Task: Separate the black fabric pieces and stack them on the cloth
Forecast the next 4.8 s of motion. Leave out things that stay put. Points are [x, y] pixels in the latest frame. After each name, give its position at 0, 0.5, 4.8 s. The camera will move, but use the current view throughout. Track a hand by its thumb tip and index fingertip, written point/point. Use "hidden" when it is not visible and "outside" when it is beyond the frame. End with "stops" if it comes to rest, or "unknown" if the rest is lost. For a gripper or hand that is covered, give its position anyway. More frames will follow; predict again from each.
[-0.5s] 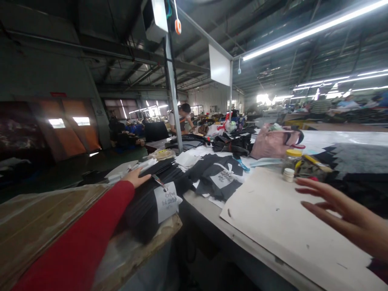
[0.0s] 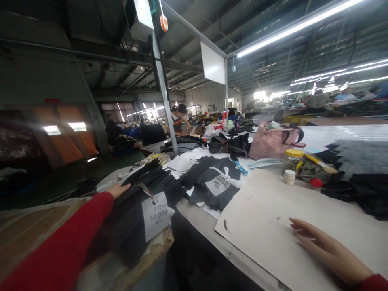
right hand: [300, 239]/[291, 221] [294, 257]/[277, 246] unknown

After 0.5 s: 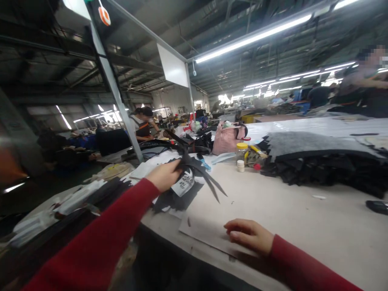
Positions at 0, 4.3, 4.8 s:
black fabric pieces: [193, 166] hidden [322, 219]

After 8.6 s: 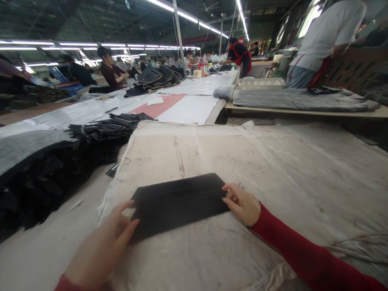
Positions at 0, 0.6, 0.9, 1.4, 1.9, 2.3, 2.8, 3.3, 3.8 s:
left hand: [138, 219]/[134, 204] [136, 219]/[135, 206] [135, 221]/[133, 210] [136, 219]/[140, 213] [138, 221]/[137, 222] [139, 210]/[137, 207] [144, 207]/[140, 197] stops
right hand: [227, 199]/[224, 191] [226, 200]/[224, 194] [226, 201]/[224, 194] [226, 199]/[222, 194] [226, 200]/[228, 201] [227, 195]/[229, 196] stops

